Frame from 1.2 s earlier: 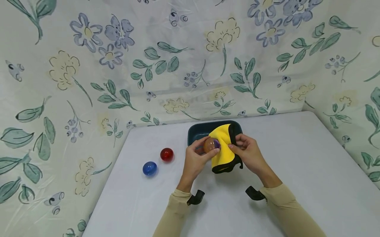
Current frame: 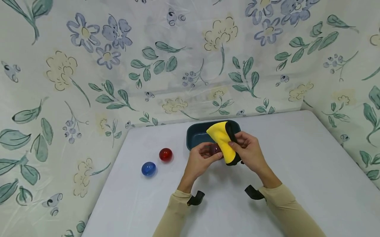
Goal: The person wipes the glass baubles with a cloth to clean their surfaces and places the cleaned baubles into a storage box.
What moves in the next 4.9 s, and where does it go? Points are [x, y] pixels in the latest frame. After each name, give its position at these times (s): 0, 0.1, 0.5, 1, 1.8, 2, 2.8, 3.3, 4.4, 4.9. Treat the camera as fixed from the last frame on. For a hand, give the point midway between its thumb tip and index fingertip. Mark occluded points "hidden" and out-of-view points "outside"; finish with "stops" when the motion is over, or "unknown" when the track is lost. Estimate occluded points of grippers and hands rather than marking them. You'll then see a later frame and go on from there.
purple glass ball: [216, 150] [216, 151] [217, 152] [215, 149] [208, 143] [209, 144] [220, 152] [216, 147] [209, 143] [217, 149]
left hand: [208, 148] [209, 149] [208, 148] [206, 145] [198, 139] [200, 140] [211, 148] [205, 145] [200, 140] [209, 147]

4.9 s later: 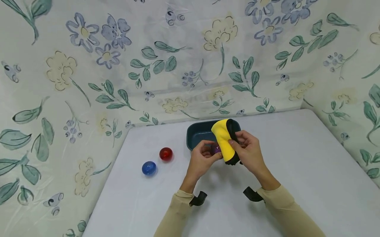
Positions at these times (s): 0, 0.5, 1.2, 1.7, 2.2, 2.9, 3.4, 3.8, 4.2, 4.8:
purple glass ball: [216, 149] [218, 151] [213, 146] [206, 142] [207, 143] [214, 150] [216, 152] [215, 149] [214, 146] [210, 144]
left hand: [209, 147] [209, 148] [202, 141] [196, 139] [196, 140] [207, 148] [208, 147] [206, 144] [203, 141] [199, 139]
right hand: [219, 139] [222, 138] [220, 141] [216, 143] [215, 143] [217, 143] [219, 141] [219, 141] [218, 138] [214, 144]

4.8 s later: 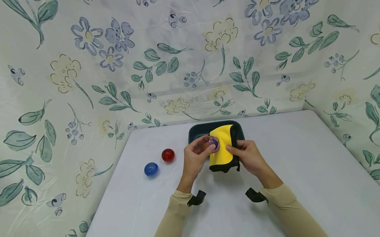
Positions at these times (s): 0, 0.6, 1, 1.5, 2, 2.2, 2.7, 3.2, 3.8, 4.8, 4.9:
purple glass ball: [212, 144] [210, 143] [217, 147] [220, 148] [215, 143] [214, 142] [210, 143] [214, 146] [218, 147] [212, 142] [211, 142]
yellow cloth with black trim: [224, 147] [225, 143] [228, 139] [228, 139] [226, 143] [226, 143] [225, 141] [225, 139] [226, 139] stops
left hand: [201, 140] [199, 140] [207, 144] [209, 144] [204, 141] [204, 139] [201, 139] [206, 141] [210, 143] [201, 138] [201, 138]
right hand: [216, 144] [217, 142] [220, 139] [221, 138] [218, 140] [218, 140] [215, 142] [217, 141] [219, 139] [216, 141] [216, 141]

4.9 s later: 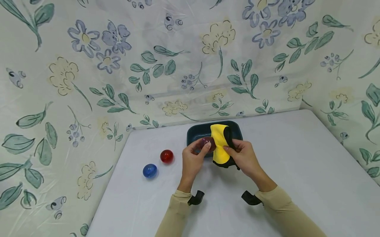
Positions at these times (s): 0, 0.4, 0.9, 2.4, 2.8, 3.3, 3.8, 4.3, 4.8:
purple glass ball: [208, 145] [211, 147] [214, 151] [208, 144] [209, 146] [214, 150] [216, 154] [215, 150] [210, 145]
left hand: [198, 141] [201, 145] [205, 148] [197, 142] [199, 142] [205, 147] [207, 148] [205, 145] [199, 143]

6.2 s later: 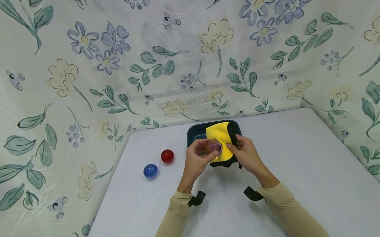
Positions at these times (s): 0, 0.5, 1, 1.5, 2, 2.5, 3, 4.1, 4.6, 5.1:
purple glass ball: [214, 148] [207, 145] [208, 146] [213, 151] [213, 148] [208, 147] [211, 150] [211, 146] [207, 144] [206, 143]
left hand: [204, 144] [197, 141] [200, 142] [205, 147] [203, 145] [199, 143] [202, 146] [200, 142] [196, 141] [195, 139]

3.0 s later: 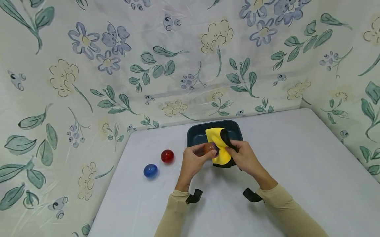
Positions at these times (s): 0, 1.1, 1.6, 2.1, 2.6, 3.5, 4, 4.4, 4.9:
purple glass ball: [211, 150] [211, 146] [207, 144] [206, 143] [202, 136] [198, 130] [197, 132] [198, 133] [199, 136]
left hand: [202, 146] [200, 142] [196, 141] [195, 139] [191, 134] [188, 128] [188, 130] [189, 132] [191, 134]
right hand: [213, 145] [215, 145] [215, 145] [216, 145] [218, 144] [222, 141] stops

